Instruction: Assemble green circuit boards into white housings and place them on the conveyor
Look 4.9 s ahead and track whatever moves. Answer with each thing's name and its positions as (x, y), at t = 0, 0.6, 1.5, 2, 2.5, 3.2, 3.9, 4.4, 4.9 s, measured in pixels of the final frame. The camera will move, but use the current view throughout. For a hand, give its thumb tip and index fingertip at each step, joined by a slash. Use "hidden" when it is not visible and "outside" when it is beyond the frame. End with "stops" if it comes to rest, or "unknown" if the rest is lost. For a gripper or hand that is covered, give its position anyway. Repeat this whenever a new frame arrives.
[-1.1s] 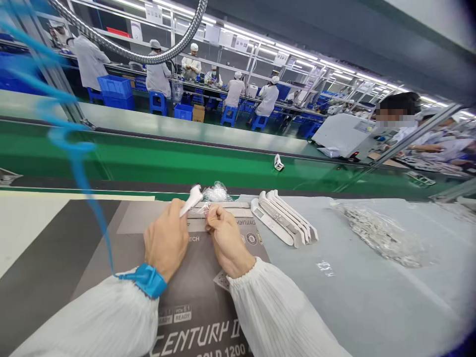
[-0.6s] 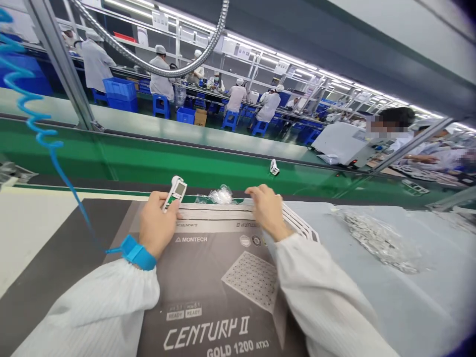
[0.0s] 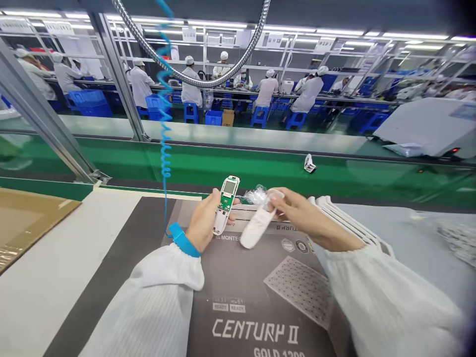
white housing with green circuit board: (225, 203) (269, 205) (270, 207) (263, 202) (189, 159) (104, 154) stops
white housing with green circuit board: (309, 164) (309, 164) (309, 164) (309, 164) (309, 164) (309, 164) (242, 159) (237, 202) (238, 212)
white plastic housing cover: (258, 223) (243, 213) (246, 216) (245, 212) (175, 161) (148, 163) stops
left hand: (223, 188)/(231, 197) (242, 216)/(241, 206) (258, 220)/(246, 201) (245, 216)/(241, 207) (185, 168)/(181, 163) (219, 211)/(217, 200) (222, 213)/(222, 209) (234, 205)/(231, 199) (236, 217)/(237, 216)
right hand: (268, 195)/(265, 199) (254, 211)/(245, 204) (257, 198)/(243, 203) (263, 196)/(251, 199) (255, 201)/(249, 201) (252, 204)/(245, 203) (242, 167)/(243, 162) (250, 180)/(246, 184) (254, 214)/(253, 220)

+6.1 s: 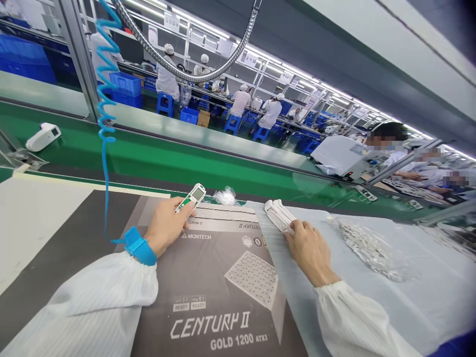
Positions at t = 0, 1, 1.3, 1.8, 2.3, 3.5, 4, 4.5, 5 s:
white housing with green circuit board: (191, 199) (170, 178) (221, 205) (240, 221) (224, 208) (156, 152) stops
white plastic housing cover: (278, 217) (206, 205) (214, 211) (237, 226) (222, 211) (155, 153) stops
left hand: (197, 201)/(194, 211) (168, 186)/(169, 183) (203, 214)/(204, 204) (226, 238)/(214, 225) (219, 218)/(216, 202) (165, 191)/(163, 184) (183, 206)/(180, 201) stops
right hand: (288, 232)/(290, 231) (216, 211)/(215, 203) (221, 210)/(213, 207) (240, 202)/(235, 209) (223, 201)/(212, 203) (219, 201)/(215, 200) (213, 207)/(212, 203) (211, 211)/(212, 204) (211, 211)/(212, 204)

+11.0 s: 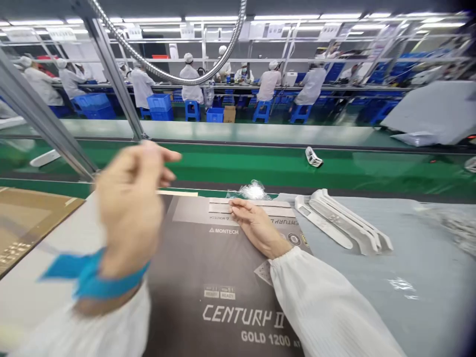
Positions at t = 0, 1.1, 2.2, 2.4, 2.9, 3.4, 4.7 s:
white housing with green circuit board: (313, 157) (313, 157) (313, 157) (260, 152) (207, 172) (206, 206) (197, 183)
white plastic housing cover: (324, 223) (324, 223) (324, 223) (324, 223) (324, 223) (324, 223) (230, 204)
left hand: (176, 159)/(186, 165) (215, 211)/(214, 206) (212, 207)/(216, 209) (212, 207)/(215, 208) (216, 200)/(213, 187) (221, 211)/(224, 211) (213, 196)/(217, 192)
right hand: (232, 209)/(232, 203) (232, 208)/(232, 204) (247, 178)/(245, 183) (263, 158)/(265, 157) (248, 166)/(244, 169) (237, 206)/(239, 206) (241, 194)/(241, 192)

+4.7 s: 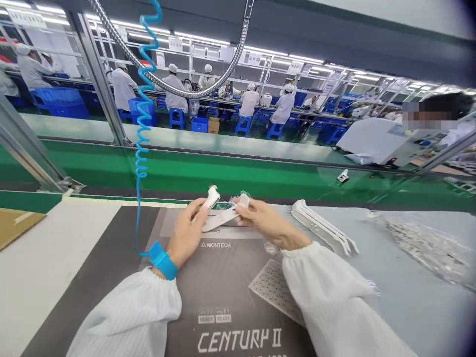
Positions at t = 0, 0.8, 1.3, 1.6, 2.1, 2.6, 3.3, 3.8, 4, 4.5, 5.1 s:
white housing with green circuit board: (210, 198) (246, 231) (230, 220) (240, 216) (239, 212) (175, 169) (144, 165) stops
white plastic housing cover: (225, 215) (247, 237) (231, 223) (241, 219) (241, 212) (175, 170) (143, 166) stops
left hand: (209, 207)/(211, 203) (241, 247)/(229, 239) (233, 227)/(228, 212) (226, 230)/(225, 218) (210, 211)/(211, 220) (162, 179)/(155, 173) (183, 206)/(182, 205) (186, 207)/(187, 207) stops
right hand: (237, 206)/(235, 203) (253, 201)/(246, 216) (230, 209)/(220, 213) (248, 202)/(242, 206) (239, 205)/(230, 203) (232, 212)/(228, 207) (228, 222)/(229, 211) stops

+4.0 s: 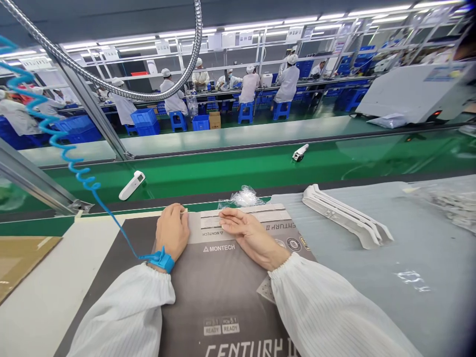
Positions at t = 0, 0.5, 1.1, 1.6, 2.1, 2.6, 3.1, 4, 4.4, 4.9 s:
white housing with green circuit board: (300, 153) (300, 153) (300, 153) (300, 153) (300, 153) (300, 153) (300, 153) (300, 153) (221, 160) (205, 179)
left hand: (184, 213)/(186, 212) (184, 213)/(187, 212) (184, 213)/(187, 209) (184, 213)/(185, 208) (184, 213)/(186, 208) (185, 213)/(185, 208) (184, 213)/(186, 208) (185, 213)/(187, 210) (185, 212)/(188, 211) (185, 207)/(184, 200)
right hand: (223, 227)/(224, 212) (223, 227)/(224, 213) (222, 228)/(224, 213) (222, 228)/(224, 213) (222, 228)/(224, 213) (222, 228)/(225, 214) (223, 228)/(224, 213) (219, 222)/(219, 217) (218, 169)/(220, 164) (219, 162)/(217, 161)

